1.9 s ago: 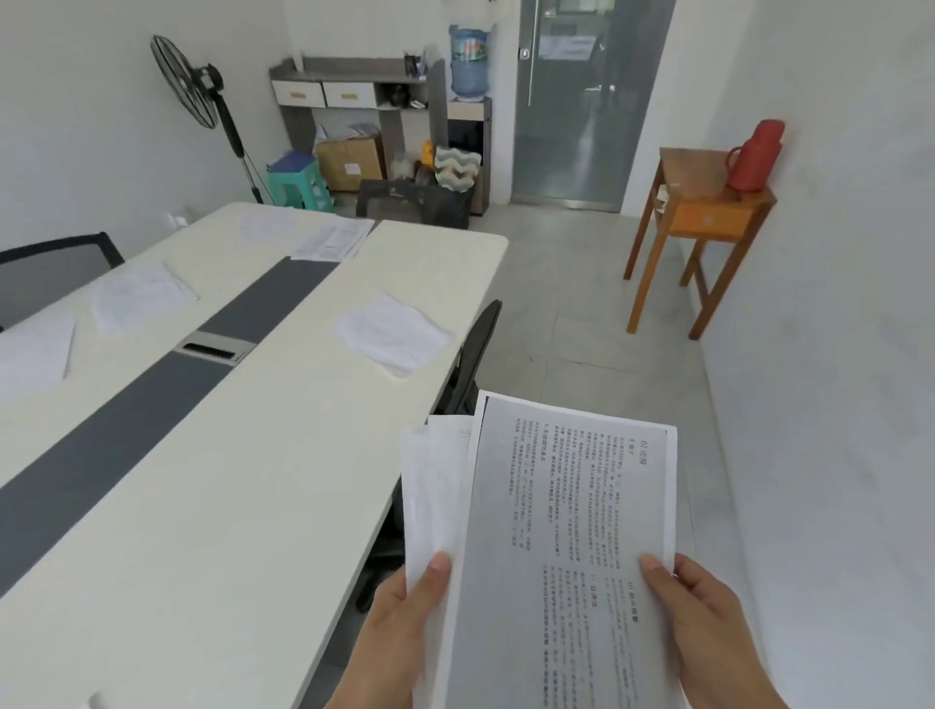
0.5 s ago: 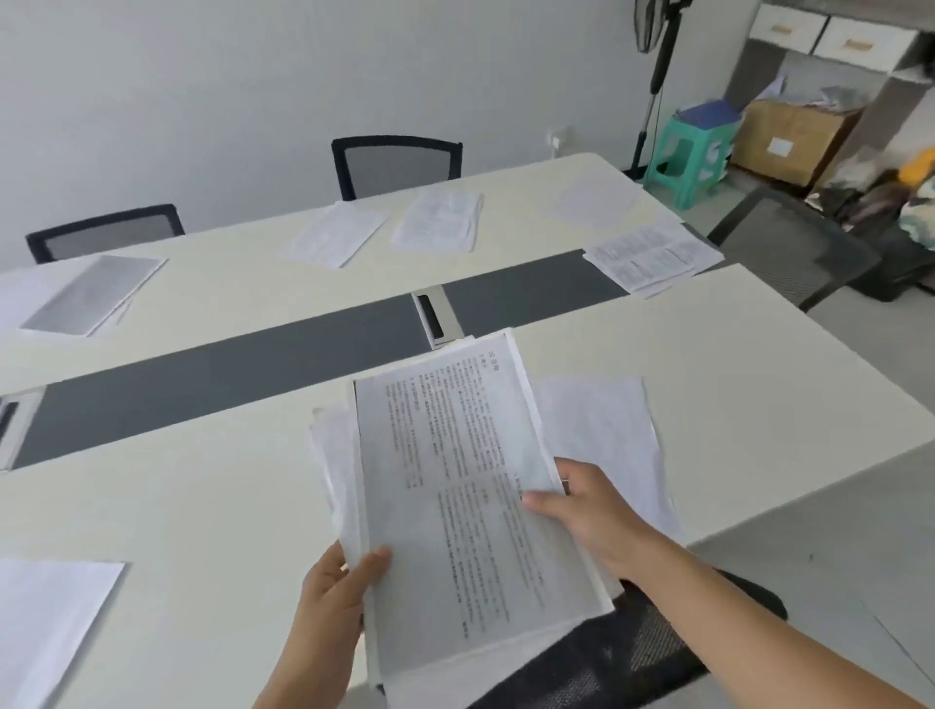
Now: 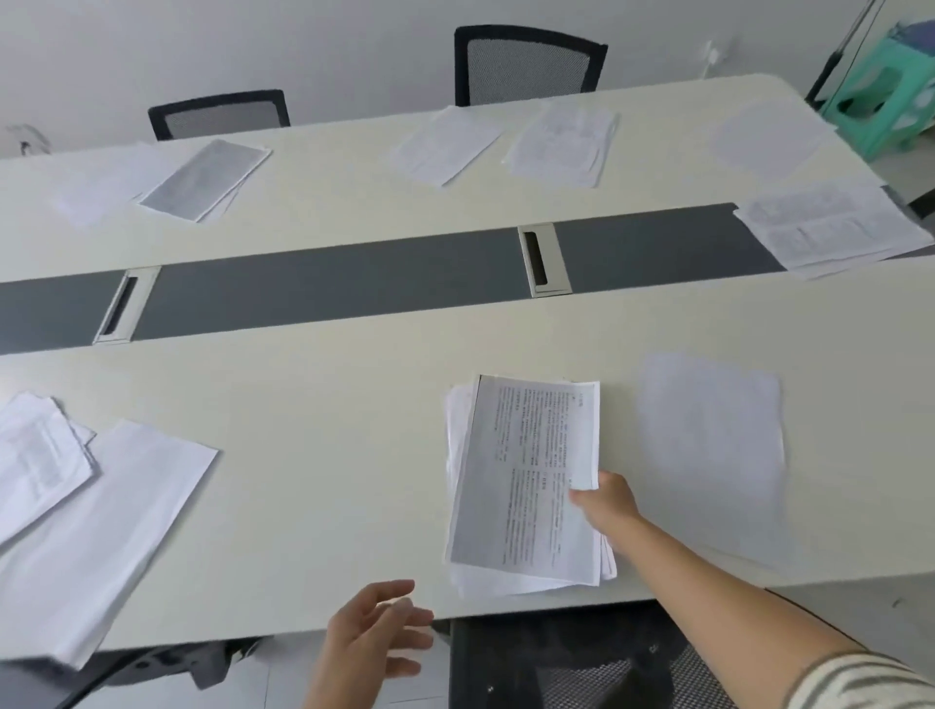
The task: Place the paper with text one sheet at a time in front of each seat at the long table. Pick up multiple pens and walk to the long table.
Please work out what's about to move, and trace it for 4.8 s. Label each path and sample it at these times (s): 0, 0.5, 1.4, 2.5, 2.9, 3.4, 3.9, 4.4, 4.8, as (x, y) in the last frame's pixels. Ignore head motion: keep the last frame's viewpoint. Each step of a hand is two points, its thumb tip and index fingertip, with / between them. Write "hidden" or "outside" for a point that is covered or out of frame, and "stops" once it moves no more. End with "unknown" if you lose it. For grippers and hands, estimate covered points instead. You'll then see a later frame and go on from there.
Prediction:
stack of printed papers: (529, 479) (577, 482) hidden hidden hidden hidden hidden hidden hidden
left hand: (404, 604)/(419, 594) (595, 551)/(605, 544) outside outside outside outside outside outside outside
right hand: (569, 494)/(569, 485) (717, 525)/(711, 515) outside outside outside outside outside outside outside

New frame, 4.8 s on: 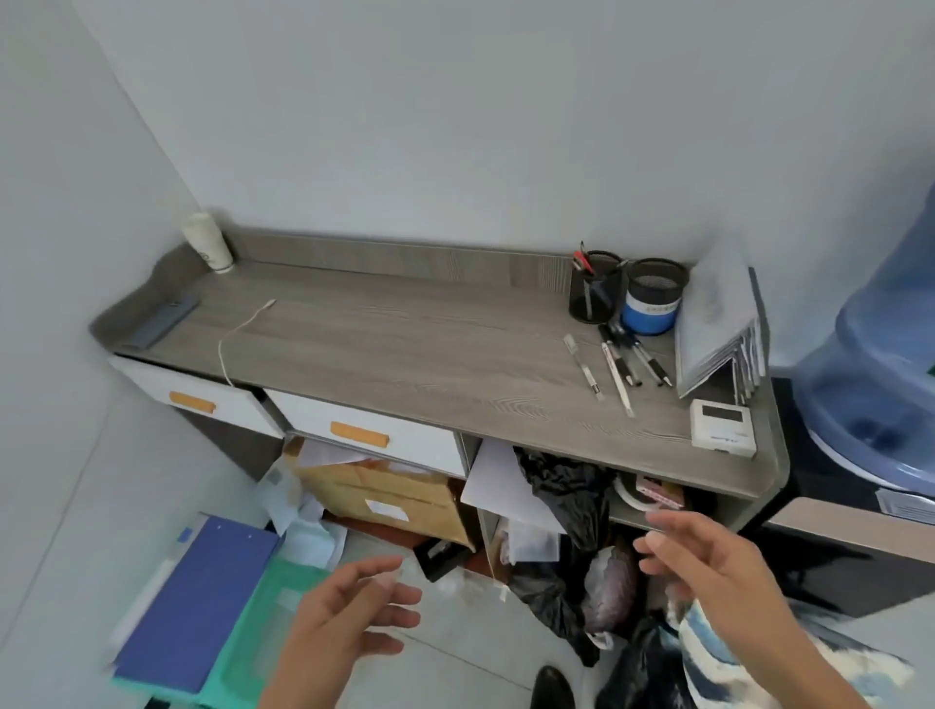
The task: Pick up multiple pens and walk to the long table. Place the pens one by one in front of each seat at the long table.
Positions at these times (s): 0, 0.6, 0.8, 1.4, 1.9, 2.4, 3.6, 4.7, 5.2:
cream and peach pen: (618, 380) (618, 380) (618, 380) (590, 331) (578, 336) (457, 326) hidden hidden hidden
left hand: (389, 582)/(405, 569) (398, 389)/(411, 384) (379, 360)/(391, 355) (419, 325)/(430, 325) (433, 330)/(444, 330) (473, 279)/(463, 267) outside unknown
right hand: (648, 543)/(641, 525) (567, 364)/(626, 320) (582, 367)/(632, 328) (580, 334)/(583, 331) (557, 318)/(568, 347) (449, 345)/(468, 340) (309, 620)/(311, 633) unknown

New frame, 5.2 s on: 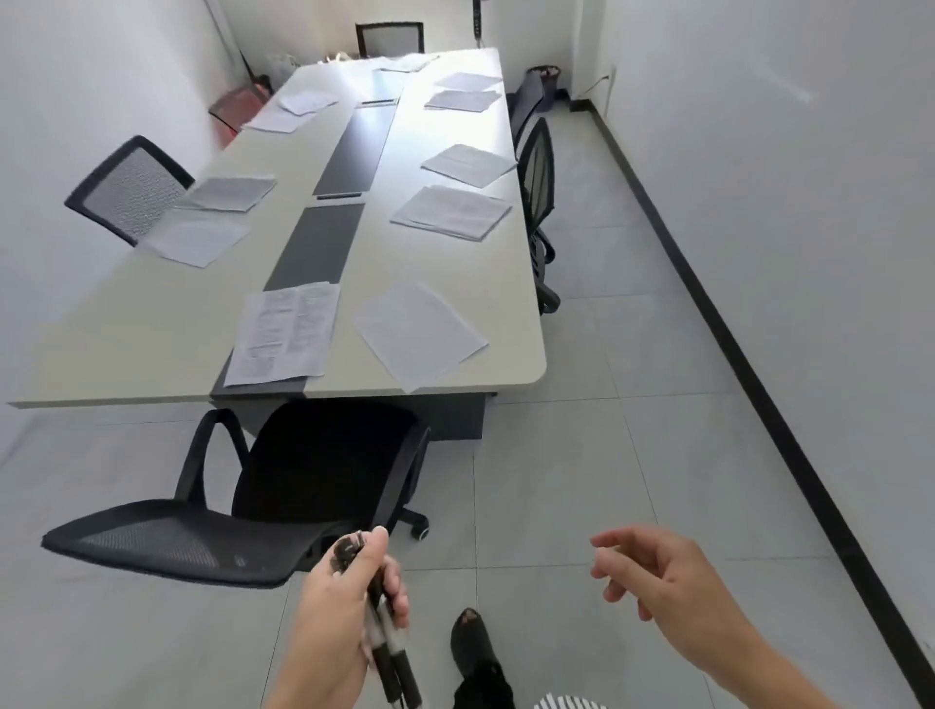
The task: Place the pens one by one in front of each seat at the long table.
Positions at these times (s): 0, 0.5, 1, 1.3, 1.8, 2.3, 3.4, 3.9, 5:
black and clear click pen: hidden hidden (443, 302) (432, 271) (465, 296) (459, 304) stops
white pen with black cap: hidden hidden hidden (420, 307) (368, 309) (434, 260) (692, 227) (685, 141) (593, 76)
click pen with black grip: hidden hidden hidden hidden hidden (407, 252) (660, 213) (659, 134) hidden
cream and peach pen: hidden (385, 393) (431, 302) (412, 303) (352, 302) (405, 266) (662, 228) (663, 144) (594, 82)
left hand: (385, 528)/(381, 558) (369, 300)/(374, 328) (401, 242)/(409, 264) (379, 255)/(393, 273) (339, 267)/(345, 269) (415, 222)/(416, 231) (672, 190)/(673, 198) (662, 114)/(664, 120) (569, 67)/(574, 69)
right hand: (599, 559)/(593, 552) (424, 376)/(430, 379) (455, 293)/(456, 301) (465, 267)/(462, 273) (479, 300)/(480, 304) (511, 274)/(509, 269) (778, 247)/(777, 242) (745, 143)/(744, 138) (613, 66)/(611, 69)

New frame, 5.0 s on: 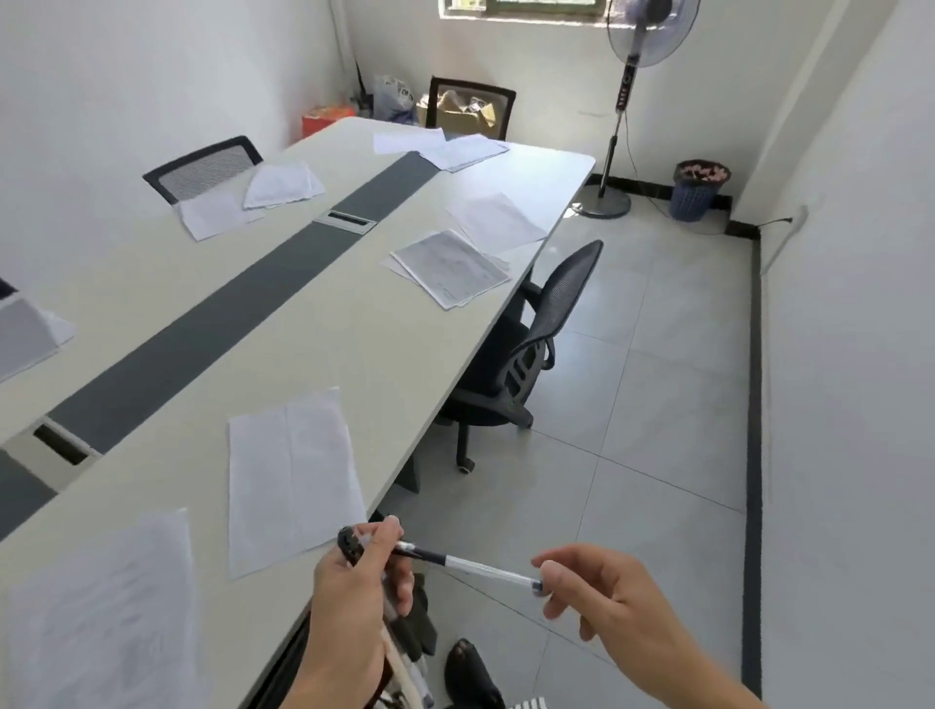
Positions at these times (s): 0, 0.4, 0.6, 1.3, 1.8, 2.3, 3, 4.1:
white pen with black cap: (467, 566) (407, 455) (398, 408) (360, 409) (365, 414) (365, 414) hidden hidden
translucent white pen: hidden hidden hidden hidden (341, 439) (604, 295) (730, 203) (649, 123)
click pen with black grip: hidden hidden (333, 484) (289, 556) (334, 464) (575, 333) hidden hidden
cream and peach pen: (399, 667) (370, 525) (347, 502) (301, 575) (351, 479) (596, 355) hidden hidden
left hand: (397, 520)/(397, 545) (356, 418)/(363, 435) (296, 418)/(316, 432) (233, 531)/(247, 512) (293, 396)/(316, 404) (552, 279)/(566, 292) (671, 226)/(671, 240) (608, 155)/(617, 166)
right hand: (541, 571)/(533, 574) (449, 466)/(447, 475) (435, 409)/(436, 415) (393, 414)/(391, 415) (415, 414)/(411, 418) (604, 356)/(616, 350) (731, 251)/(730, 264) (651, 151)/(656, 160)

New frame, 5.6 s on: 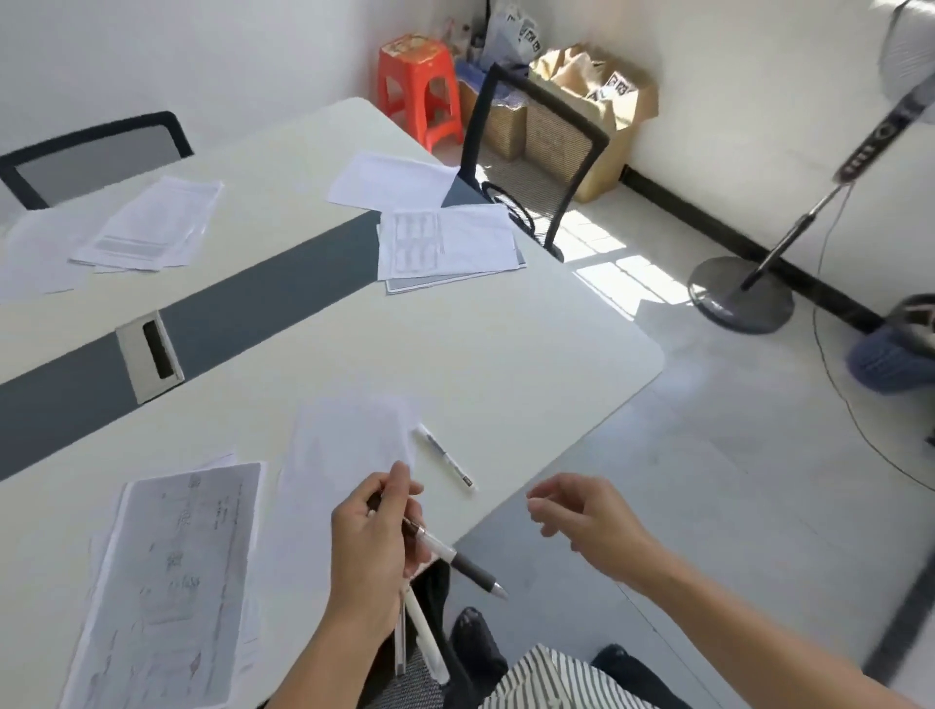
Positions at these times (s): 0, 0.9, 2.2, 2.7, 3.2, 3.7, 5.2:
click pen with black grip: (446, 553) outside (773, 98) (629, 70) (496, 69) (388, 148) (385, 168)
clear pen with black cap: (400, 629) hidden hidden hidden hidden hidden outside
cream and peach pen: (422, 629) (861, 513) (763, 125) (639, 99) (570, 97) (573, 86) outside
left hand: (403, 463)/(421, 493) (871, 412)/(873, 432) (731, 98)/(738, 103) (601, 71)/(607, 78) (522, 93)/(524, 93) (545, 102)/(544, 97) outside
right hand: (530, 501)/(528, 505) outside (802, 90)/(807, 99) (654, 60)/(662, 64) (519, 44)/(530, 51) (404, 124)/(417, 132) outside/(506, 0)

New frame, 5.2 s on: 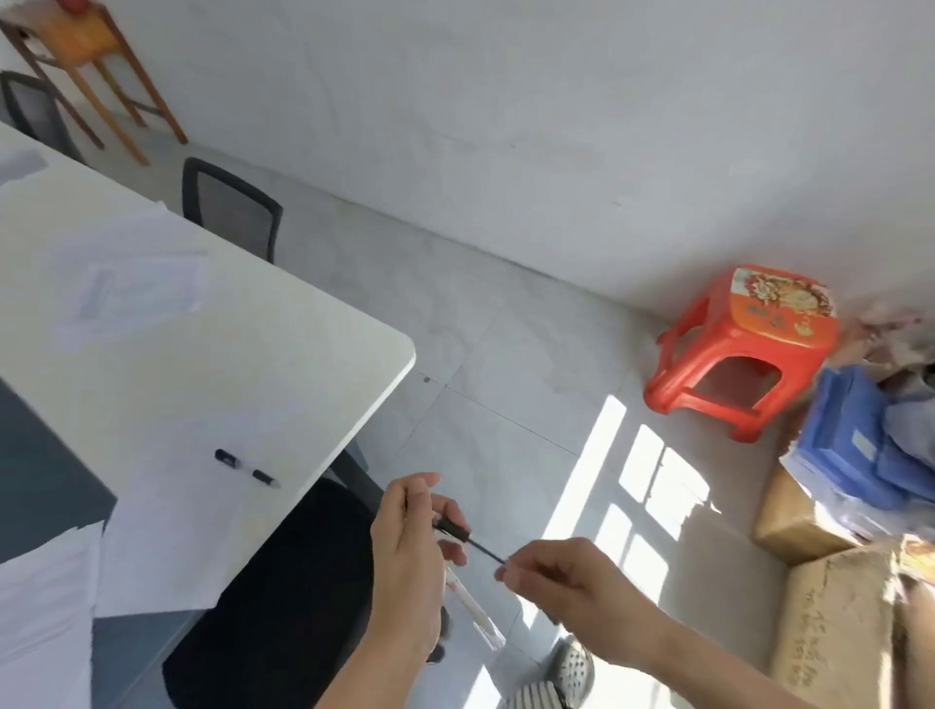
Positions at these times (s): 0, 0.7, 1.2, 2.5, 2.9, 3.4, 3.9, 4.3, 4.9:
clear pen with black cap: (475, 544) (641, 288) (553, 175) (292, 86) (204, 89) (110, 136) (100, 213) stops
cream and peach pen: (469, 602) (516, 376) (469, 227) (281, 121) (221, 108) (179, 125) (156, 146) (127, 130) (131, 55)
left hand: (418, 484)/(446, 481) (500, 314)/(511, 315) (449, 187)/(459, 186) (241, 109)/(248, 109) (178, 105)/(184, 106) (132, 132)/(137, 133) (114, 163)/(118, 160) (87, 143)/(81, 139) (95, 54)/(105, 52)
right hand: (503, 571)/(510, 593) (667, 315)/(656, 323) (575, 190)/(570, 198) (316, 88)/(315, 91) (225, 85)/(228, 89) (127, 129)/(142, 131) (114, 200)/(123, 205) (116, 175)/(117, 182) (144, 53)/(149, 58)

